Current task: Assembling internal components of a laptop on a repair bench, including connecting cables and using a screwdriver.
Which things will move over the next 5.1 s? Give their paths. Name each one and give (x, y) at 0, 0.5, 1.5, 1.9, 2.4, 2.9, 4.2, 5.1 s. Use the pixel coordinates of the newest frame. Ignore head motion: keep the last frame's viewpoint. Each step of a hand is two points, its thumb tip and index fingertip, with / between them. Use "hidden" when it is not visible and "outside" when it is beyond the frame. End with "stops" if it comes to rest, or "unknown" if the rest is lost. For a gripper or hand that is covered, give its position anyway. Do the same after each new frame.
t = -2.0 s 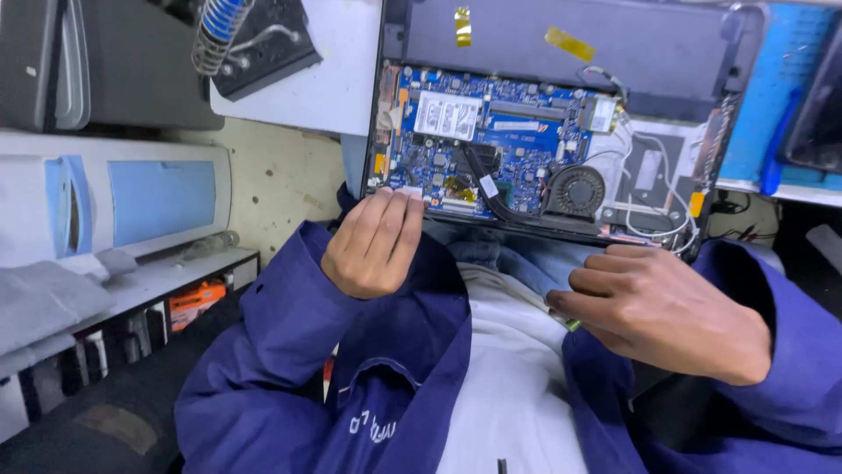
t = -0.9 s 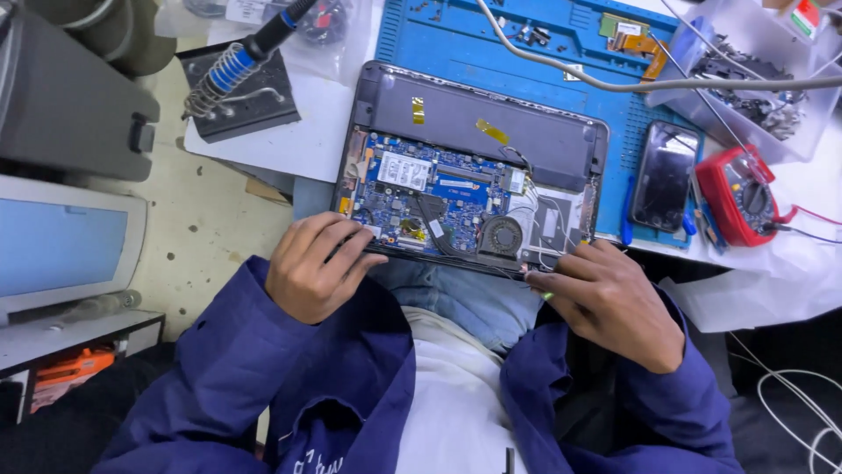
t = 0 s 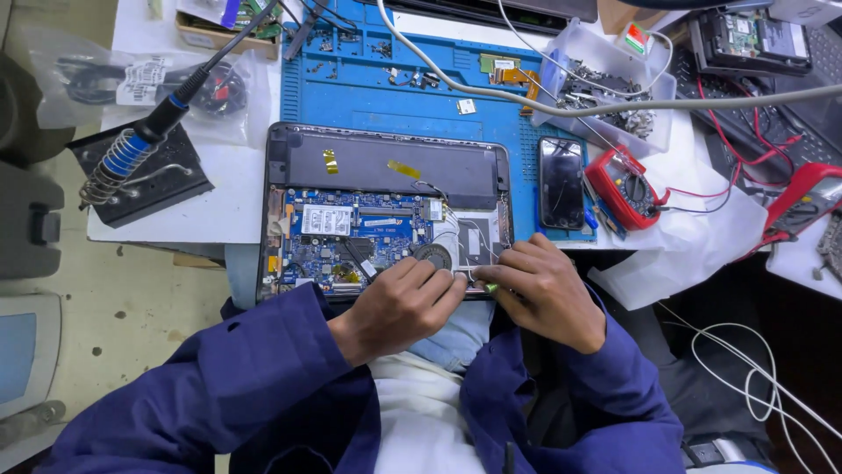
green precision screwdriver: (493, 288) (524, 283) (517, 284) (500, 282) (510, 279) (500, 279) (499, 235) (468, 236)
thin white antenna cable: (471, 244) (471, 244) (471, 244) (471, 244) (487, 238) (481, 230) (466, 224) (451, 219)
left hand: (458, 284)/(460, 281) (454, 276)/(452, 272) (442, 276)/(452, 269) (457, 280)/(453, 280) (445, 288)/(454, 283) (443, 276)/(446, 275) (440, 280)/(452, 264) (429, 204)/(421, 225)
right hand: (488, 280)/(478, 277) (492, 289)/(494, 268) (520, 260)/(485, 227) (513, 279)/(483, 247) (517, 267)/(492, 245) (509, 263)/(476, 255) (472, 234)/(467, 221) (453, 234)/(453, 225)

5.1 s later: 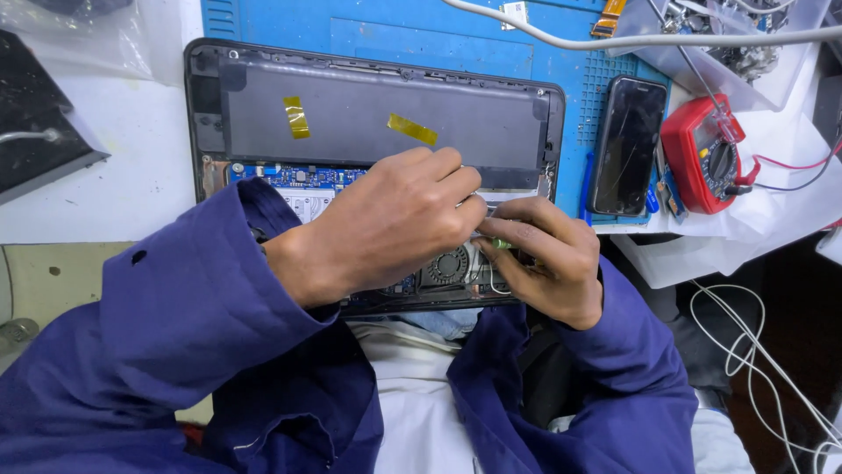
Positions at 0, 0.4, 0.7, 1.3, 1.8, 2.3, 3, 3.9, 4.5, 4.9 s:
green precision screwdriver: (503, 245) (492, 257) (490, 251) (485, 246) (485, 249) (511, 259) hidden (505, 252) (504, 250) (510, 243)
thin white antenna cable: (484, 226) (489, 225) (484, 220) (485, 212) stops
left hand: (451, 192)/(438, 225) (449, 187)/(436, 224) (440, 165)/(430, 208) (443, 175)/(425, 212) (448, 173)/(428, 207) (452, 170)/(435, 204) (445, 178)/(433, 207) (451, 181)/(439, 202) (460, 188)/(451, 180) (465, 204)/(464, 174)
right hand: (481, 239)/(483, 227) (491, 243)/(476, 237) (490, 236)/(480, 231) (489, 233)/(475, 223) (488, 235)/(475, 220) (480, 241)/(473, 220) (481, 243)/(475, 216) (480, 270)/(475, 220) (477, 263)/(473, 220) (476, 279)/(474, 217)

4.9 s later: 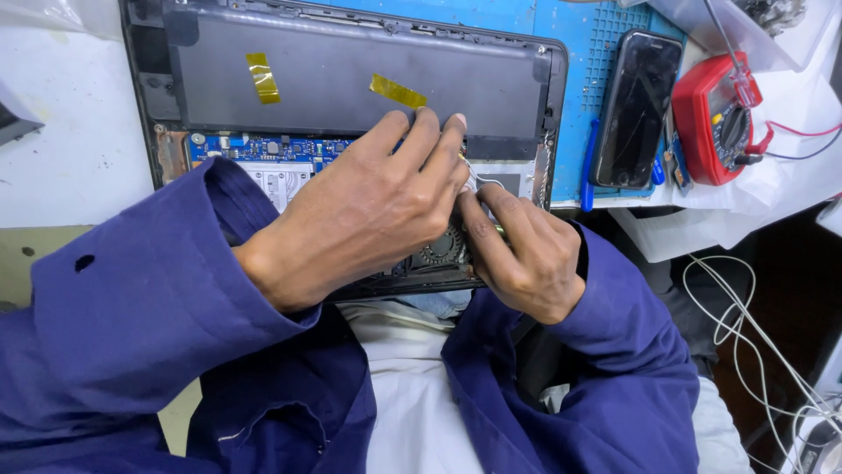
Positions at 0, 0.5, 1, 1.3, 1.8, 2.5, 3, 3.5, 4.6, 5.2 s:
green precision screwdriver: (505, 223) (515, 213) (523, 167) (509, 175) (501, 221) (499, 213) (501, 213) (526, 147) (559, 151) (543, 161)
thin white antenna cable: (482, 183) (477, 216) (477, 216) (477, 216) (477, 201) (475, 205) (475, 208) (480, 217) stops
left hand: (455, 179)/(453, 144) (435, 189)/(444, 154) (426, 189)/(452, 153) (423, 180)/(450, 151) (431, 175)/(451, 150) (428, 183)/(444, 159) (433, 176)/(447, 150) (428, 181)/(446, 150) (423, 173)/(458, 151) (428, 169)/(463, 152)
right hand: (467, 264)/(465, 193) (503, 193)/(496, 179) (498, 167)/(517, 116) (504, 186)/(503, 141) (513, 192)/(467, 172) (496, 178)/(465, 172) (492, 181)/(470, 175) (508, 180)/(518, 154) (545, 146)/(548, 145) (516, 154)/(507, 150)

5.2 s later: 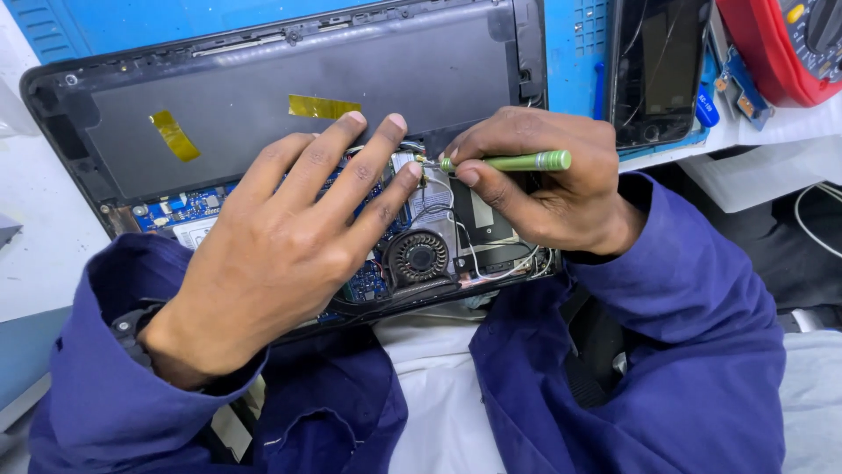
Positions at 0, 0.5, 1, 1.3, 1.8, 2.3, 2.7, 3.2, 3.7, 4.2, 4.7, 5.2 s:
green precision screwdriver: (500, 163) (500, 166) (499, 169) (497, 169) (498, 171) (502, 174) (502, 173) (502, 178) (502, 189) (446, 246) (462, 215) (466, 222)
thin white antenna cable: (459, 225) (459, 225) (459, 225) (459, 225) (459, 225) (459, 225) (459, 225) (459, 225) (459, 225) (448, 194) (453, 194) (456, 206)
left hand: (369, 197)/(410, 165) (376, 198)/(406, 168) (376, 200)/(409, 175) (375, 205)/(413, 172) (373, 205)/(411, 169) (373, 202)/(410, 174) (375, 200)/(411, 170) (379, 197)/(403, 175) (370, 190)/(406, 165) (368, 194)/(390, 168) (359, 193)/(381, 168) (365, 195)/(382, 169)
right hand: (460, 164)/(455, 156) (460, 164)/(456, 159) (460, 168)/(456, 160) (459, 169)/(455, 161) (457, 173)/(455, 162) (465, 174)/(458, 162) (463, 170)/(462, 161) (464, 177)/(459, 168) (470, 188)/(463, 178) (413, 226)/(434, 211) (444, 193)/(459, 205) (474, 199)/(445, 190)

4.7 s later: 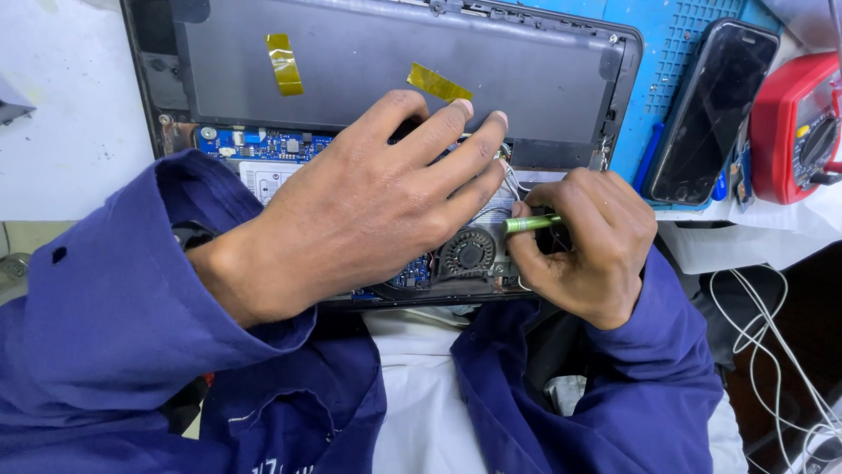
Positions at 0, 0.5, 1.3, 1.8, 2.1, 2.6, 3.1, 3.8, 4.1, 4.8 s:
green precision screwdriver: (537, 222) (534, 229) (630, 234) (598, 189) (595, 190) (590, 187) (590, 187) (589, 193) (595, 199) (634, 216)
thin white antenna cable: (514, 200) (513, 212) (509, 226) stops
left hand: (467, 177)/(491, 159) (472, 180)/(492, 160) (472, 174)/(475, 168) (457, 178)/(492, 147) (456, 178)/(487, 147) (457, 183)/(490, 136) (459, 166)/(448, 167) (454, 182)/(477, 171) (455, 176)/(476, 167) (451, 186)/(497, 166)
right hand: (524, 198)/(536, 213) (544, 210)/(523, 195) (606, 225)/(591, 180) (575, 187)/(574, 167) (574, 187)/(577, 169) (569, 180)/(570, 169) (569, 182)/(567, 166) (568, 190)/(568, 175) (573, 192)/(568, 180) (614, 206)/(609, 190)

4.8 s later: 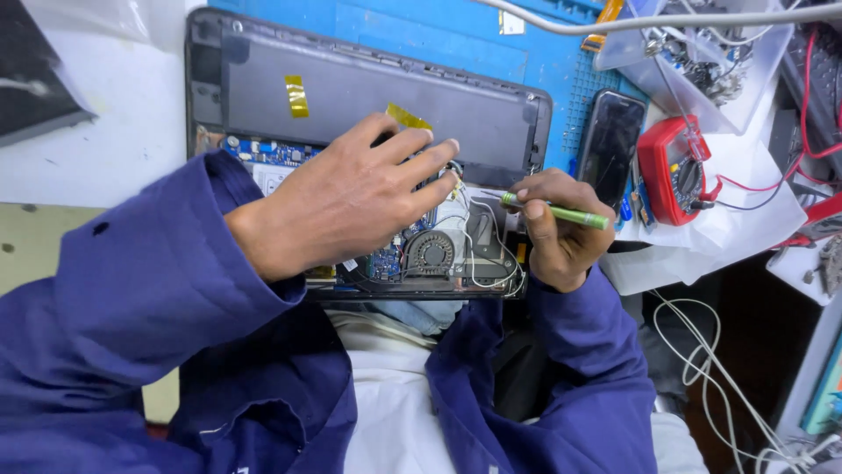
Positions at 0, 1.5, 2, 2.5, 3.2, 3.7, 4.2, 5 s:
green precision screwdriver: (550, 211) (506, 215) (470, 211) (513, 196) (507, 194) (508, 200) (504, 199) (512, 181)
left hand: (416, 192)/(451, 178) (384, 155)/(405, 151) (406, 164)/(421, 158) (402, 164)/(429, 158) (402, 167)/(445, 160) stops
right hand: (535, 202)/(532, 194) (485, 228)/(469, 209) (454, 232)/(448, 206) (496, 192)/(479, 173) (493, 185)/(474, 175) (497, 186)/(473, 177) (493, 186)/(472, 177) (494, 171)/(476, 168)

